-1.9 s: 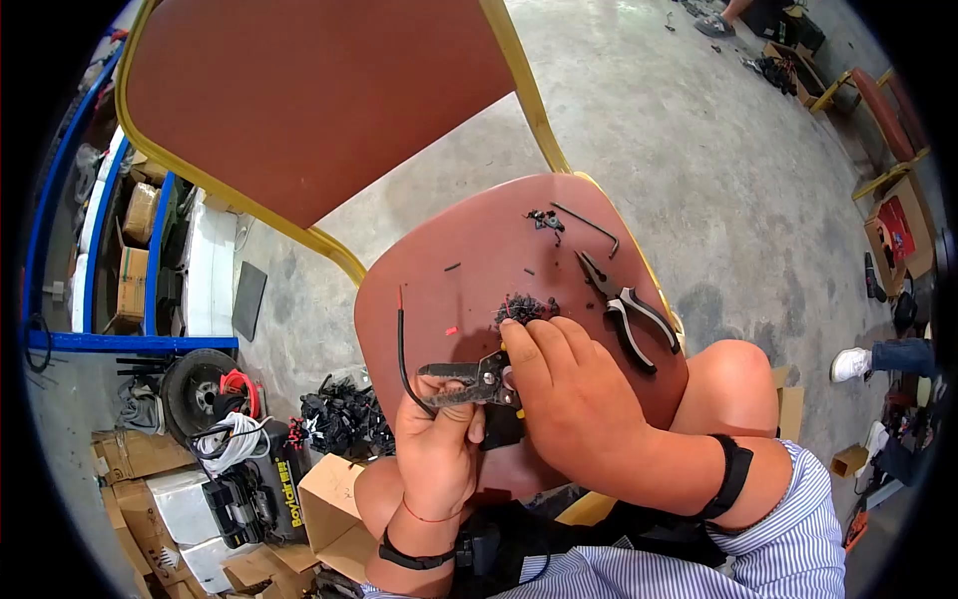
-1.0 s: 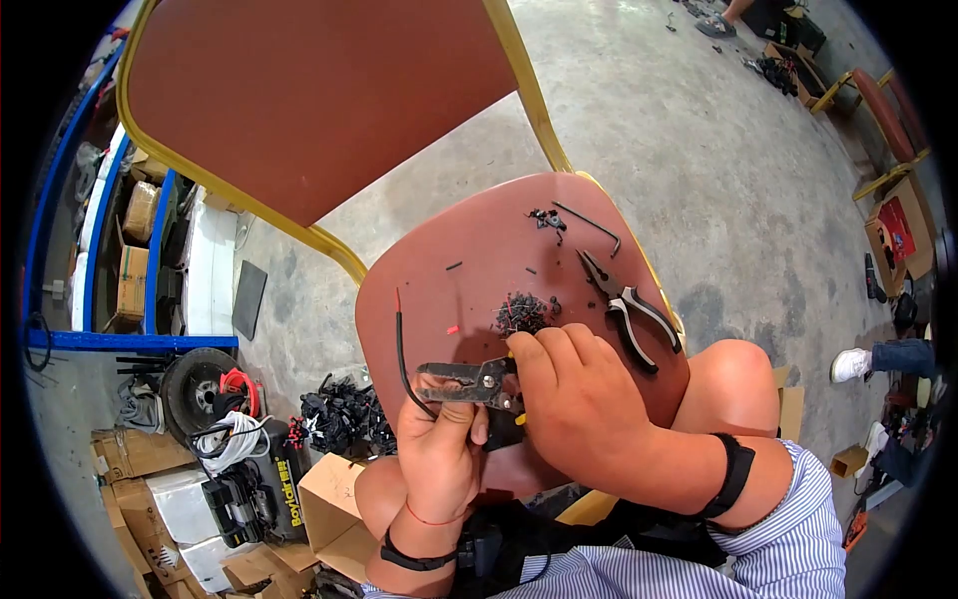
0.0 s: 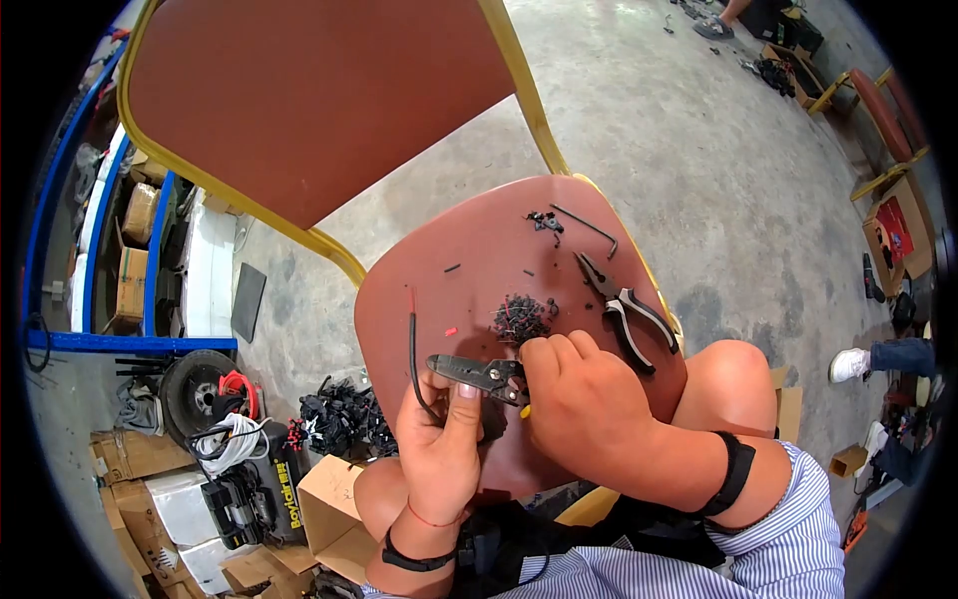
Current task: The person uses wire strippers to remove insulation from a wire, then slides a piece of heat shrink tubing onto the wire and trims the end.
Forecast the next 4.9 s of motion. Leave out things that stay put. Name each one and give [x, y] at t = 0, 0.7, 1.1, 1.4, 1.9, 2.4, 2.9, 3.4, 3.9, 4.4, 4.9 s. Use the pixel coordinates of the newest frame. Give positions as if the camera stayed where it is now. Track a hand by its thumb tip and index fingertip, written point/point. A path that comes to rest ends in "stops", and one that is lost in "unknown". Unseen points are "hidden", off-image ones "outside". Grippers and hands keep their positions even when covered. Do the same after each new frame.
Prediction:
yellow-handled wire strippers: [497, 377] [499, 374] [498, 374] [501, 370] [499, 370] [497, 374] [495, 376] [492, 392] stops
black cable with small black module: [418, 389] [429, 392] [425, 393] [418, 389] [416, 388] [417, 389] [413, 391] [384, 389] [379, 390] stops
left hand: [469, 379]/[471, 376] [478, 384]/[472, 372] [475, 383]/[472, 377] [477, 381]/[473, 376] [474, 385]/[472, 377] [476, 379]/[471, 378] [469, 386]/[472, 382] [466, 384]/[427, 336] [465, 392]/[429, 356] stops
right hand: [534, 387]/[543, 376] [534, 379]/[532, 334] [544, 381]/[545, 359] [537, 384]/[538, 362] [532, 381]/[527, 331] [535, 385]/[525, 333] [536, 394]/[525, 338] [511, 422]/[512, 397] stops

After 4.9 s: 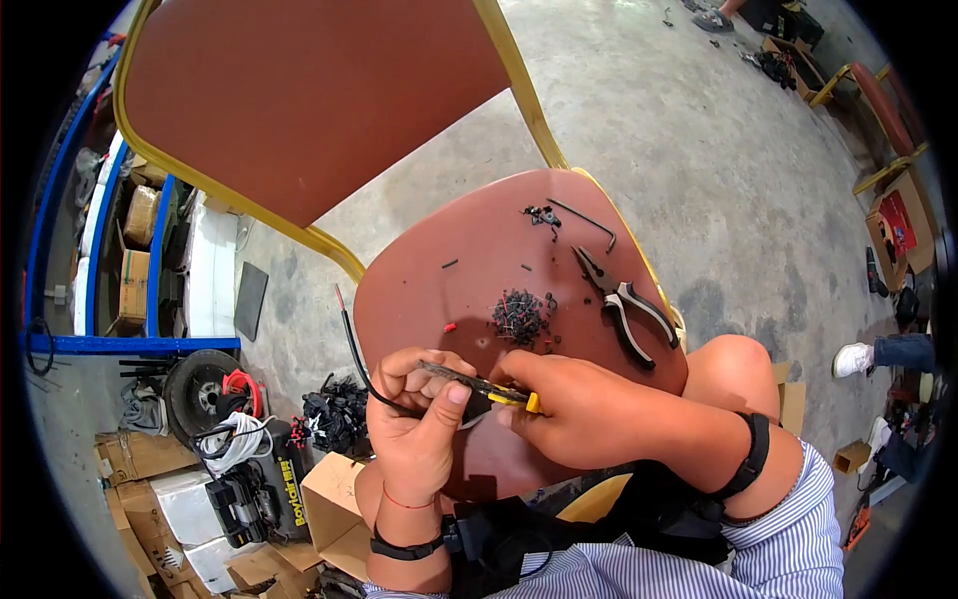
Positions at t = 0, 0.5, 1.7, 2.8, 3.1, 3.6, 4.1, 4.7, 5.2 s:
yellow-handled wire strippers: [489, 389] [492, 392] [491, 391] [495, 393] [493, 395] [492, 391] [493, 392] [497, 390] [504, 370]
black cable with small black module: [371, 388] [371, 393] [382, 387] [395, 377] [394, 381] [393, 378] [390, 379] [386, 377] [401, 362]
left hand: [464, 387]/[429, 351] [466, 393]/[434, 359] [467, 389]/[432, 355] [476, 391]/[437, 361] [474, 395]/[436, 364] [475, 391]/[441, 360] [471, 392]/[440, 362] [473, 393]/[442, 364] [478, 373]/[457, 343]
right hand: [506, 418]/[508, 392] [505, 428]/[516, 399] [505, 417]/[507, 397] [509, 419]/[508, 399] [513, 418]/[517, 401] [513, 415]/[516, 397] [510, 416]/[516, 397] [511, 424]/[523, 394] [519, 403]/[531, 379]

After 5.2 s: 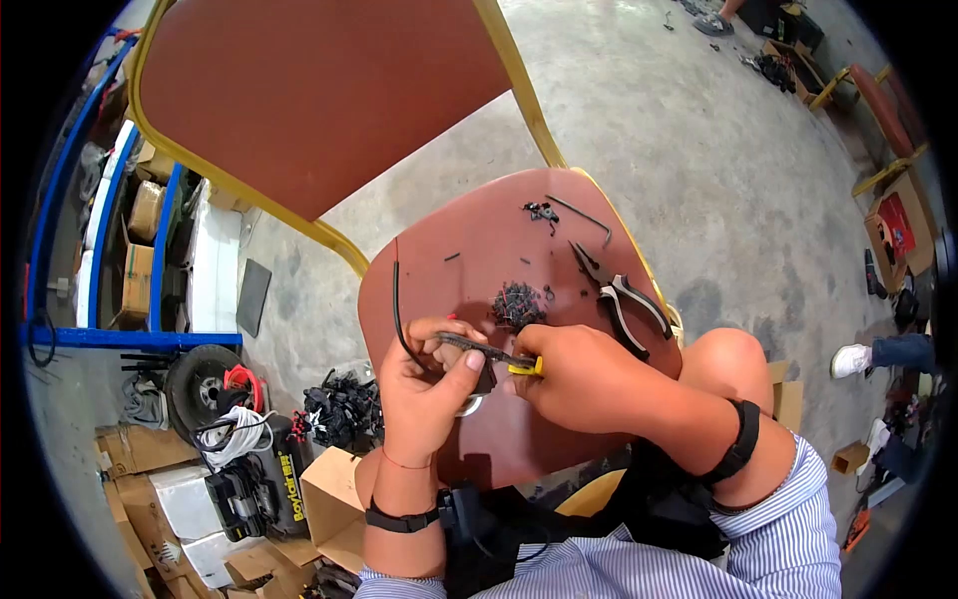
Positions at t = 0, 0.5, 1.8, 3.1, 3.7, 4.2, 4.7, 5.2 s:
yellow-handled wire strippers: [503, 356] [511, 347] [608, 269] [528, 324] [563, 293] [536, 335] [542, 337] [512, 341]
black cable with small black module: [404, 344] [436, 330] [406, 327] hidden [361, 378] [414, 404] [462, 373] [457, 374]
left hand: [478, 356]/[458, 327] [484, 328]/[476, 306] [434, 305]/[454, 308] unknown
right hand: [517, 387]/[528, 365] [519, 389]/[527, 363] [597, 313]/[597, 311] [533, 367]/[521, 358] [555, 336]/[543, 321] [511, 378]/[505, 363] [549, 386]/[526, 345] [547, 357]/[507, 280]

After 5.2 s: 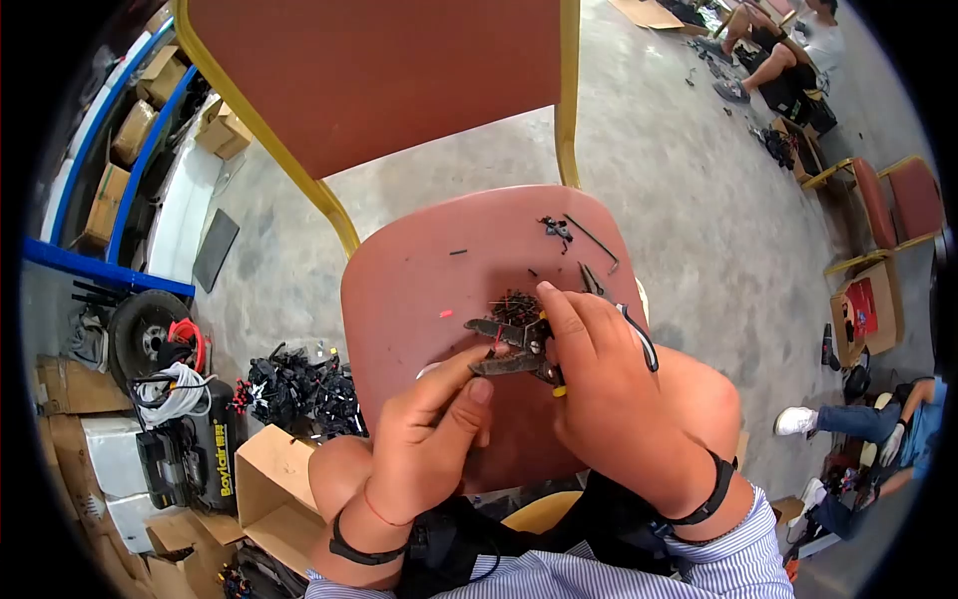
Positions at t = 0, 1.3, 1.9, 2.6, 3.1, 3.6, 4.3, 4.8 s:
yellow-handled wire strippers: [533, 349] [511, 361] [537, 362] [511, 341] [438, 399] [515, 280] [497, 382] [544, 319]
black cable with small black module: [476, 374] [447, 394] [479, 384] [468, 391] [407, 468] [423, 568] [404, 403] [421, 378]
left hand: [485, 387]/[497, 354] [477, 379]/[483, 386] [494, 388]/[502, 363] [471, 408]/[493, 380] [412, 475]/[430, 448] [398, 542]/[416, 541] [463, 400]/[434, 357] [450, 362]/[457, 366]
right hand: [560, 370]/[545, 288] [547, 374]/[531, 314] [542, 374]/[539, 338] [511, 346]/[512, 331] [446, 417]/[470, 399] [474, 312]/[508, 300] [535, 377]/[546, 375] [574, 333]/[568, 311]

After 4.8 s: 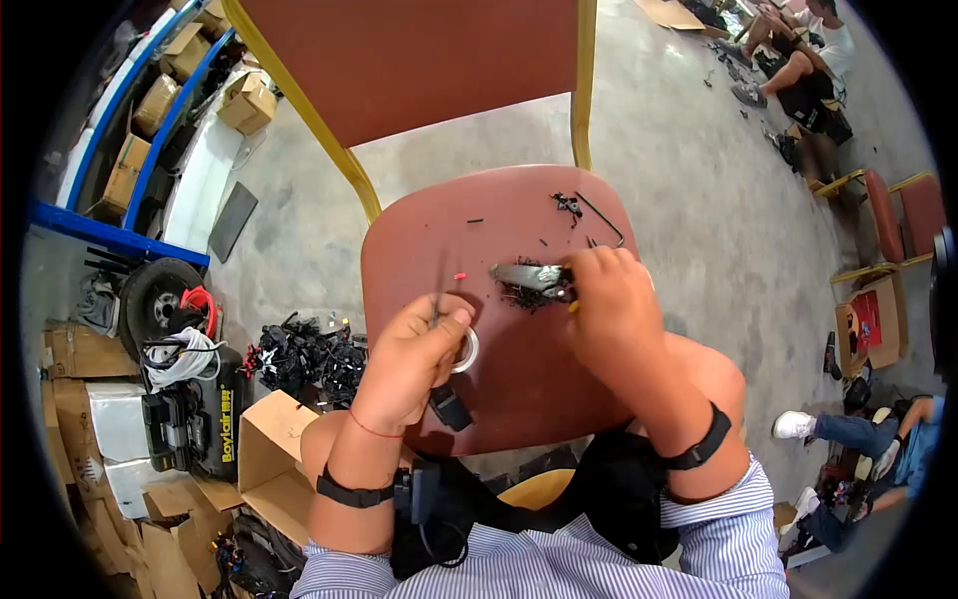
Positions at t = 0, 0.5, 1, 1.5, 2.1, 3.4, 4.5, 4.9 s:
yellow-handled wire strippers: [551, 280] [580, 265] [601, 241] [599, 270] [594, 278] [545, 291] [542, 296] [540, 298]
black cable with small black module: [434, 325] [451, 299] [409, 296] stops
left hand: [462, 311]/[468, 316] [489, 280]/[488, 274] [435, 281]/[434, 262] [518, 305]/[525, 296] [438, 255]/[441, 245] [504, 309]/[509, 283] [506, 315]/[514, 297] [500, 310]/[511, 300]
right hand: [578, 295]/[573, 273] [603, 283]/[586, 252] [585, 263]/[584, 251] [578, 293]/[577, 282] [584, 307]/[582, 290] [576, 312]/[563, 246] [573, 305]/[566, 246] [571, 302]/[564, 246]

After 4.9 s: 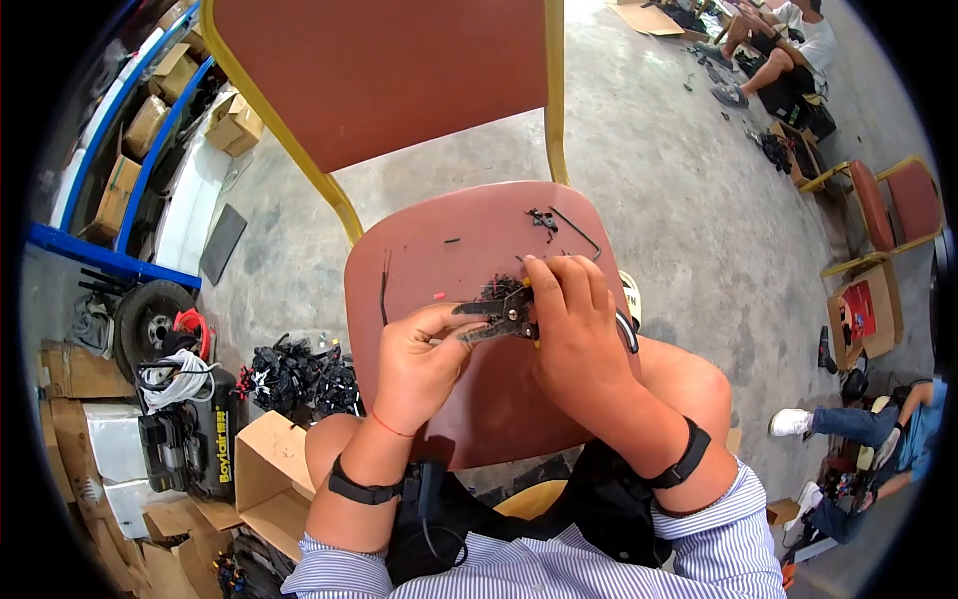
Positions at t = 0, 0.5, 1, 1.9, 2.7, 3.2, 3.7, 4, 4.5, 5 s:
right hand: [545, 317]/[534, 263] [546, 318]/[535, 263] [543, 319]/[537, 273] [539, 320]/[545, 317] [544, 318]/[545, 310] [551, 311]/[551, 268] [548, 308]/[549, 263] [546, 309]/[546, 265] [547, 312]/[547, 274] [542, 315]/[549, 301]

